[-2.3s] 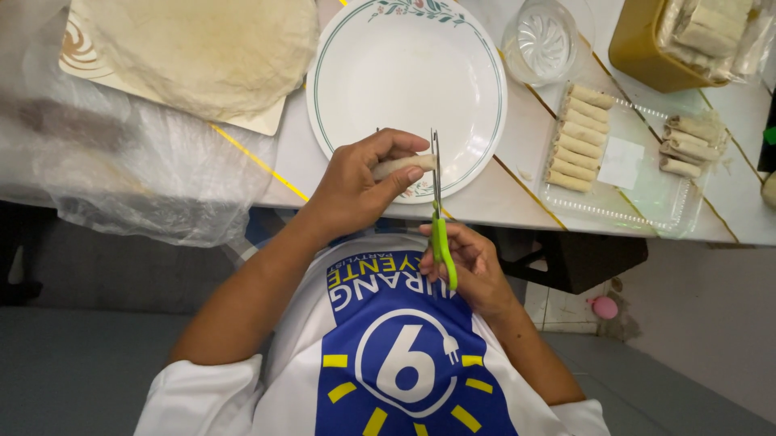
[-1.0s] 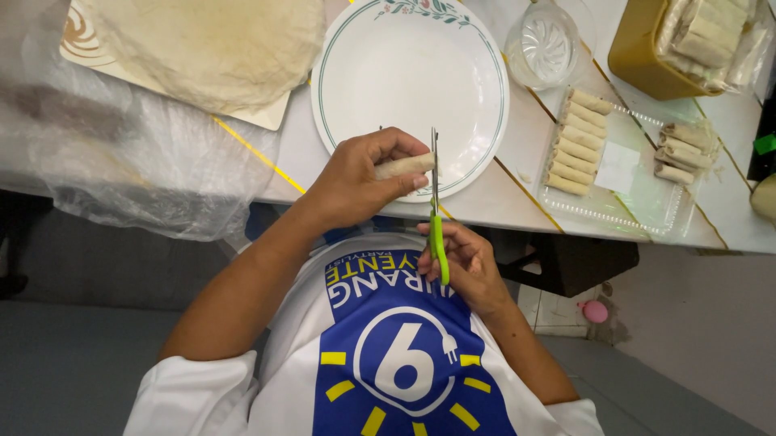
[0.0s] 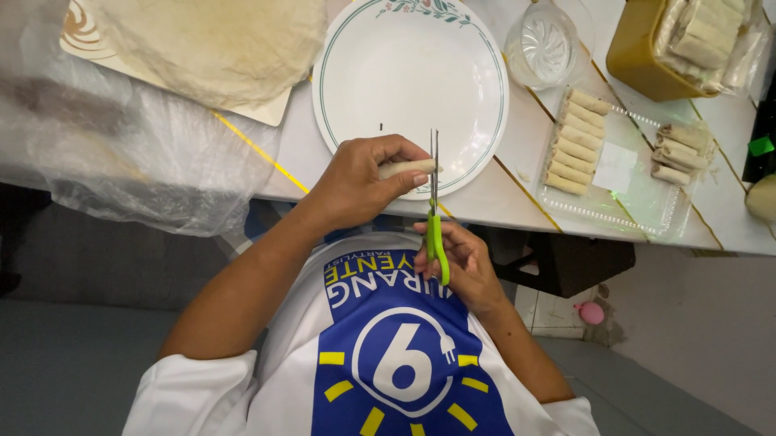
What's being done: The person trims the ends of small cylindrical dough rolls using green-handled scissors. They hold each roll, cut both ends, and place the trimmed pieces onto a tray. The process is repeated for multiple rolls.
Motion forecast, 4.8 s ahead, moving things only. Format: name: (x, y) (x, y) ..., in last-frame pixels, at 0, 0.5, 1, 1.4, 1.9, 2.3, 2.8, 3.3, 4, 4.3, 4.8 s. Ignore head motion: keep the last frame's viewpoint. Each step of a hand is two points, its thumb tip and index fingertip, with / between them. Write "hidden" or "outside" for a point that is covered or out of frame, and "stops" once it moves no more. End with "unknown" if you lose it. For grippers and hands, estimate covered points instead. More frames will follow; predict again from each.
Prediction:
green-handled scissors: (434, 212) (432, 212) (434, 212) (432, 211) (430, 213) (433, 214) (431, 214) (458, 203) (514, 192) (460, 219) (445, 215)
right hand: (430, 264)/(417, 228) (431, 265)/(417, 228) (433, 264)/(416, 227) (434, 264)/(417, 227) (434, 264)/(415, 228) (432, 267)/(415, 231) (429, 268)/(415, 231) (444, 247)/(450, 215) (499, 234)/(511, 209) (461, 273)/(450, 232) (450, 272)/(431, 232)

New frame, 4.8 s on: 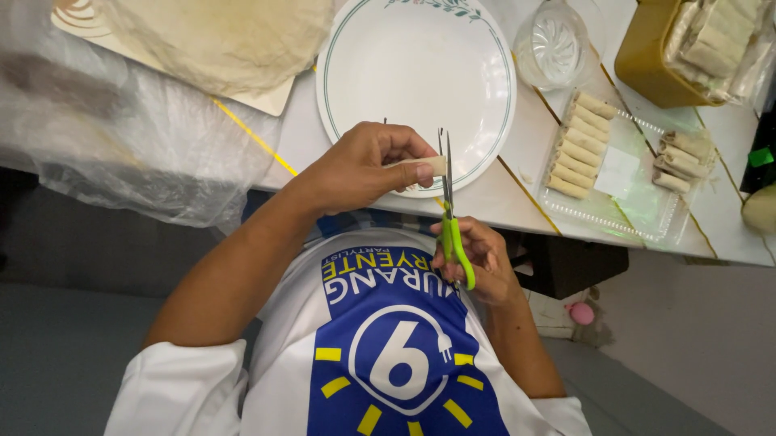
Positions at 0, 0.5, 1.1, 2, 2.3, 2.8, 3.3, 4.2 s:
green-handled scissors: (449, 213) (447, 212) (446, 210) (512, 191) (520, 174) (512, 169) (518, 163) (518, 163)
small dough roll: (416, 166) (417, 167) (417, 167) (409, 165) (412, 167) (415, 161) (432, 176) (430, 172)
left hand: (435, 172)/(438, 169) (433, 170)/(435, 171) (431, 169)/(435, 172) (424, 176)/(433, 161) (426, 175)/(435, 158) (427, 169)/(429, 146) (441, 183)/(444, 159) (426, 184)/(435, 155)
right hand: (452, 271)/(434, 229) (445, 267)/(431, 227) (442, 262)/(431, 225) (498, 228)/(525, 214) (504, 208)/(532, 200) (513, 200)/(518, 195) (436, 189)/(442, 164) (434, 183)/(437, 159)

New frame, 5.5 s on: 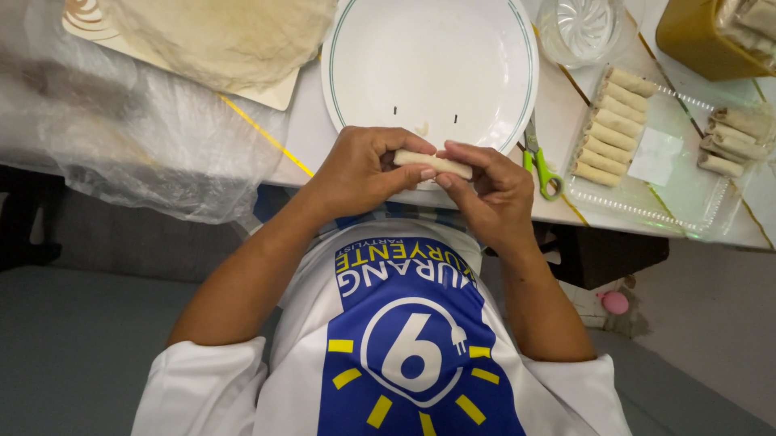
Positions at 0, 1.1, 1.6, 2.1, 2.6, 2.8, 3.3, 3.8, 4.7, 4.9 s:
small dough roll: (433, 163) (436, 167) (442, 171) (436, 168) (449, 163) (448, 166) (443, 163) (448, 161) (648, 201) (653, 202)
left hand: (428, 173)/(435, 152) (433, 176)/(439, 155) (447, 183)/(455, 163) (441, 179)/(443, 159) (437, 198)/(444, 136) (442, 182)/(448, 149) (442, 176)/(443, 152) (444, 166)/(444, 148) (505, 192)/(514, 136) (518, 192)/(530, 139)
right hand: (437, 177)/(445, 146) (439, 179)/(448, 155) (440, 180)/(451, 161) (445, 179)/(449, 164) (463, 169)/(464, 150) (460, 171)/(462, 154) (457, 174)/(462, 148) (453, 186)/(470, 153) (642, 212)/(652, 196) (640, 211)/(652, 197)

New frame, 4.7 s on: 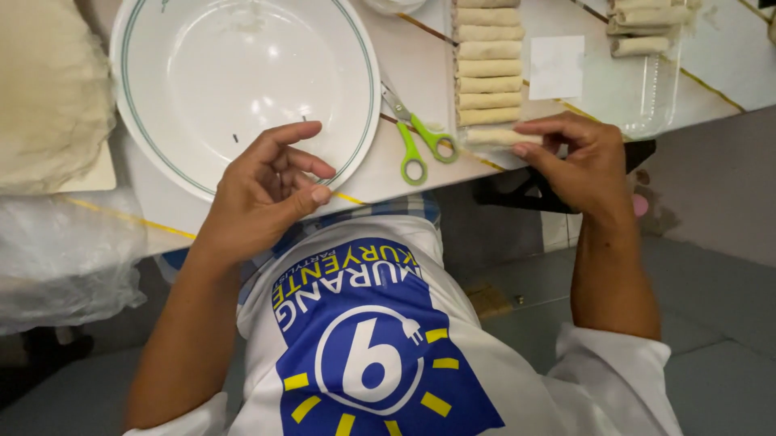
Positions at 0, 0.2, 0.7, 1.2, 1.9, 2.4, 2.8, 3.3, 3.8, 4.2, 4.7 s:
small dough roll: (503, 138) (511, 137) (501, 127) (501, 127) (501, 127) (488, 130) (488, 136) (487, 133) (488, 131) (487, 133) (487, 142)
left hand: (328, 192)/(317, 130) (344, 186)/(338, 125) (338, 181)/(330, 123) (336, 182)/(326, 124) (337, 181)/(331, 123) (336, 180)/(328, 124) (337, 181)/(335, 132) (343, 185)/(340, 137) (345, 187)/(343, 138) (340, 189)/(340, 142) (369, 224)/(375, 176)
right hand: (516, 146)/(519, 127) (517, 146)/(521, 127) (511, 151)/(550, 97) (501, 160)/(534, 103) (515, 142)/(525, 113) (500, 142)/(516, 132) (496, 148)/(501, 132) (499, 154)/(526, 111) (505, 144)/(521, 112) (504, 141)/(512, 122) (493, 158)/(508, 140)

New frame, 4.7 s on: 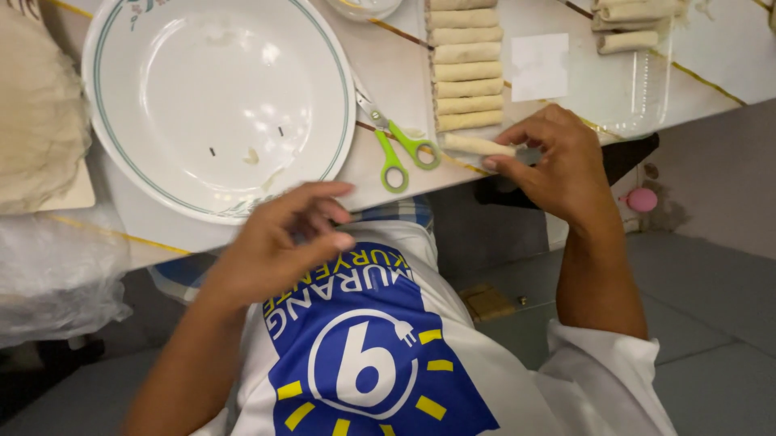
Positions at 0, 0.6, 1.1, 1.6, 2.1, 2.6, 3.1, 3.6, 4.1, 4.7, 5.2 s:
small dough roll: (479, 145) (359, 222) (284, 215) (277, 225) (275, 222) (271, 225) (263, 225) (267, 225) (244, 180) (256, 191) (278, 214)
left hand: (348, 243)/(354, 191) (339, 250)/(341, 203) (281, 237)/(278, 217) (287, 242)/(277, 207) (285, 236)/(277, 205) (281, 234)/(276, 207) (268, 239)/(267, 208) (274, 233)/(275, 210) (216, 170)/(229, 157) (231, 182)/(232, 161) (279, 231)/(276, 203)
right hand: (485, 163)/(500, 144) (380, 233)/(384, 211) (307, 236)/(321, 197) (282, 228)/(285, 215) (281, 231)/(291, 207) (278, 223)/(280, 212) (278, 225)/(283, 198) (268, 223)/(270, 212) (280, 228)/(277, 195) (279, 228)/(297, 190) (284, 221)/(295, 201)

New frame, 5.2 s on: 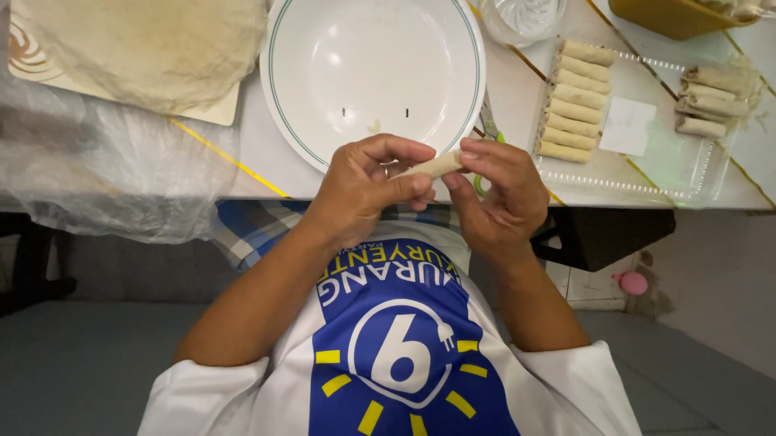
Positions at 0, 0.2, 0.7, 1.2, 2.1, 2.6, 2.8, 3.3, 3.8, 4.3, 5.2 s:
green-handled scissors: (492, 133) (492, 133) (492, 133) (492, 133) (492, 133) (490, 133) (490, 133) (491, 148) (493, 166) (520, 200) (438, 215)
small dough roll: (430, 168) (425, 176) (422, 181) (420, 180) (410, 175) (395, 163) (395, 165) (384, 170) (385, 172) (393, 170) (403, 162)
left hand: (431, 182)/(429, 159) (439, 193)/(439, 163) (440, 190)/(441, 167) (436, 189)/(442, 169) (422, 181)/(426, 166) (405, 172)/(411, 153) (407, 173)/(414, 143) (393, 177)/(402, 158) (404, 181)/(403, 162) (411, 174)/(411, 162) (420, 161)/(423, 153)
right hand: (447, 172)/(467, 156) (443, 180)/(465, 163) (452, 179)/(459, 172) (445, 185)/(457, 171) (434, 176)/(442, 174) (483, 172)/(493, 166) (483, 168)/(495, 163) (481, 190)/(507, 181) (479, 208)/(511, 195) (492, 241)/(509, 214) (429, 282)/(413, 229)

